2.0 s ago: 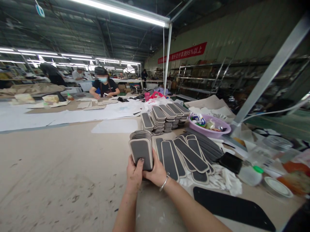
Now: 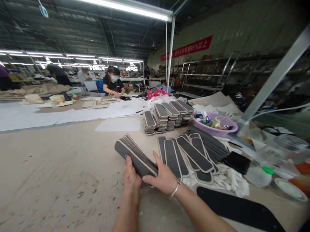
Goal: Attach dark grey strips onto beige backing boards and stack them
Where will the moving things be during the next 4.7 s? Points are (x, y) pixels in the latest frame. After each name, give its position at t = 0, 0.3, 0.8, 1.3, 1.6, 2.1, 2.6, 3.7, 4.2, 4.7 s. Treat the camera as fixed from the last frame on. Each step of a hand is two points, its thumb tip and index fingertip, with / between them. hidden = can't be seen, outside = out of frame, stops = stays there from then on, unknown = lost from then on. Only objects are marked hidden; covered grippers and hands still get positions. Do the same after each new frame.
stack of grey strips on beige backing boards: (136, 157) (135, 161) (143, 123) (148, 118) (149, 117) stops
stack of grey strips on beige backing boards: (185, 157) (185, 157) (185, 157) (185, 157) (185, 157) (185, 157) (185, 157) (179, 155) (182, 151) (172, 157)
left hand: (128, 156)/(132, 153) (127, 156)/(130, 155) (125, 157)/(131, 154) (133, 157)/(135, 155) (135, 157)/(137, 155) (136, 158)/(138, 156) (139, 157)/(141, 156) (162, 163)/(162, 161) (161, 163)/(160, 161) (157, 160)/(159, 160)
right hand: (145, 179)/(153, 153) (144, 176)/(146, 169) (149, 124)/(148, 127) (150, 119)/(150, 121) (152, 117)/(151, 119) (152, 120)/(151, 122) (152, 120)/(153, 124) (184, 153)/(192, 143) (194, 139)/(197, 137) (173, 150)/(181, 149)

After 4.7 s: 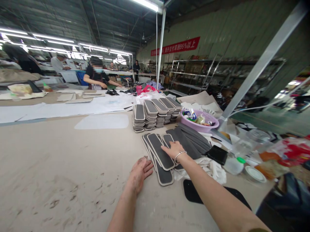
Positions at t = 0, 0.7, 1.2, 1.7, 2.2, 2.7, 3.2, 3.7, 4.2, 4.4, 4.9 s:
stack of grey strips on beige backing boards: (161, 155) (159, 154) (150, 155) (132, 160) (141, 163) (145, 156) (132, 160) (138, 138) (148, 151) (151, 150) (130, 153)
right hand: (162, 147)/(169, 145) (158, 146)/(166, 144) (153, 153)/(156, 142) (142, 163)/(143, 139) (154, 138)/(156, 139) (151, 161)/(150, 153) (150, 168)/(144, 151) (136, 155)/(140, 144) (141, 162)/(154, 132) (146, 154)/(160, 129) (133, 153)/(144, 131)

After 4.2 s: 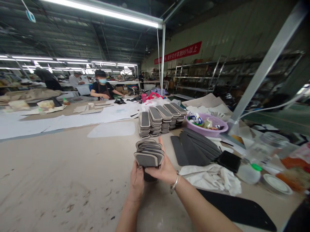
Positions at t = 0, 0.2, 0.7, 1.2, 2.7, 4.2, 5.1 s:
stack of grey strips on beige backing boards: (149, 158) (151, 157) (138, 159) (136, 164) (129, 168) (142, 118) (142, 116)
right hand: (146, 168)/(158, 138) (150, 161)/(164, 135) (139, 159)/(149, 138) (151, 173)/(147, 158) (148, 186)/(148, 177) (145, 119)/(145, 119) (144, 120)/(147, 123)

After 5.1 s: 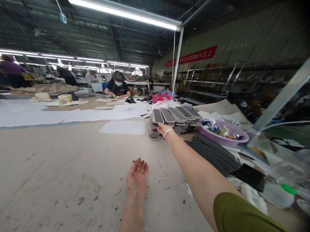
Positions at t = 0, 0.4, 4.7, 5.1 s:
bunch of dark grey strips: (194, 157) (194, 157) (199, 153) (186, 163)
left hand: (136, 163)/(139, 160) (148, 164)/(147, 164) unknown
right hand: (158, 121)/(161, 123) (170, 174)/(170, 169) (195, 167)/(213, 153) (194, 184)/(193, 160)

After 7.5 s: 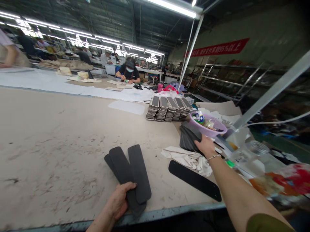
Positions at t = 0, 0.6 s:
bunch of dark grey strips: (130, 175) (122, 176)
left hand: (138, 185)/(140, 179) (132, 175)/(136, 171)
right hand: (196, 140)/(202, 136) (133, 191)/(142, 170)

